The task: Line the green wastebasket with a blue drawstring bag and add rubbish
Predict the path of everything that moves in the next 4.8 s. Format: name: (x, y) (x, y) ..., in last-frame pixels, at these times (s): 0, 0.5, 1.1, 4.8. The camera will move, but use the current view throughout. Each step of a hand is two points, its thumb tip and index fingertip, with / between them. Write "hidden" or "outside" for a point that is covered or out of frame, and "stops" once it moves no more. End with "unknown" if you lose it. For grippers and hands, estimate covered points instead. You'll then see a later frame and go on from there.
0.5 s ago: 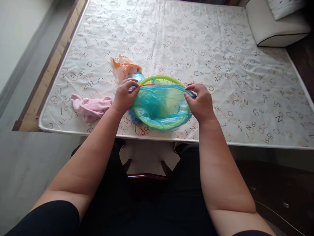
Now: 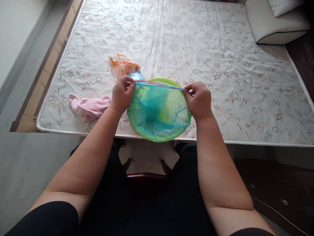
green plastic wastebasket: (159, 109) (158, 117) (157, 120) (157, 121)
blue drawstring bin liner: (158, 110) (156, 115) (156, 120) (165, 120)
left hand: (136, 85)/(133, 84) (142, 91)/(139, 92) (143, 102)/(140, 101) (133, 84)/(138, 87)
right hand: (182, 90)/(183, 91) (176, 91)/(182, 93) (174, 97)/(174, 97) (187, 103)/(190, 102)

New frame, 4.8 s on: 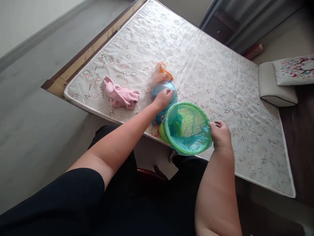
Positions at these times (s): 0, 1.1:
left hand: (173, 91)/(174, 94) (181, 92)/(180, 99)
right hand: (210, 123)/(210, 123) (215, 121)/(204, 126)

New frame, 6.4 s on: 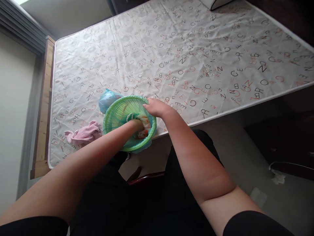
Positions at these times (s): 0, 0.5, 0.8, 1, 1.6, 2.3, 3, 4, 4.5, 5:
green plastic wastebasket: (129, 122) (130, 120) (132, 103) (133, 96) (127, 97) (119, 101) (129, 115) (127, 113) (125, 111) (120, 107)
blue drawstring bin liner: (130, 118) (130, 120) (132, 104) (133, 97) (127, 98) (121, 102) (129, 114) (128, 112) (126, 111) (121, 107)
crumpled orange and clear plastic wrapper: hidden (139, 125) (137, 111) (134, 107) (127, 107) (122, 110) (130, 123) (129, 122) (128, 120) (123, 117)
right hand: (144, 105)/(145, 105) (147, 102)/(146, 102) (152, 97)/(153, 94) (153, 97)/(154, 91) (143, 103)/(146, 103) (139, 109)/(143, 114) (146, 99)/(146, 101) (146, 93)/(150, 91) (143, 88)/(147, 78) (144, 83)/(136, 81)

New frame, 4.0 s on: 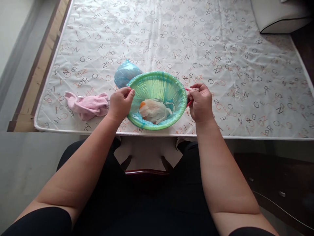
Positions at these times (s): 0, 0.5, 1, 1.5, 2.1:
green plastic wastebasket: (156, 100) (156, 98) (155, 92) (158, 94) (165, 94)
blue drawstring bin liner: (158, 100) (157, 98) (156, 92) (157, 93) (164, 86)
crumpled orange and clear plastic wrapper: (154, 111) (155, 109) (154, 103) (156, 105) (154, 107)
left hand: (133, 92)/(131, 98) (132, 93)/(131, 100) (135, 90)/(133, 79) (138, 86)/(138, 77) (150, 95)/(147, 82)
right hand: (189, 87)/(193, 88) (196, 82)/(201, 73) (211, 77)/(196, 71) (197, 79)/(179, 77) (162, 85)/(156, 85)

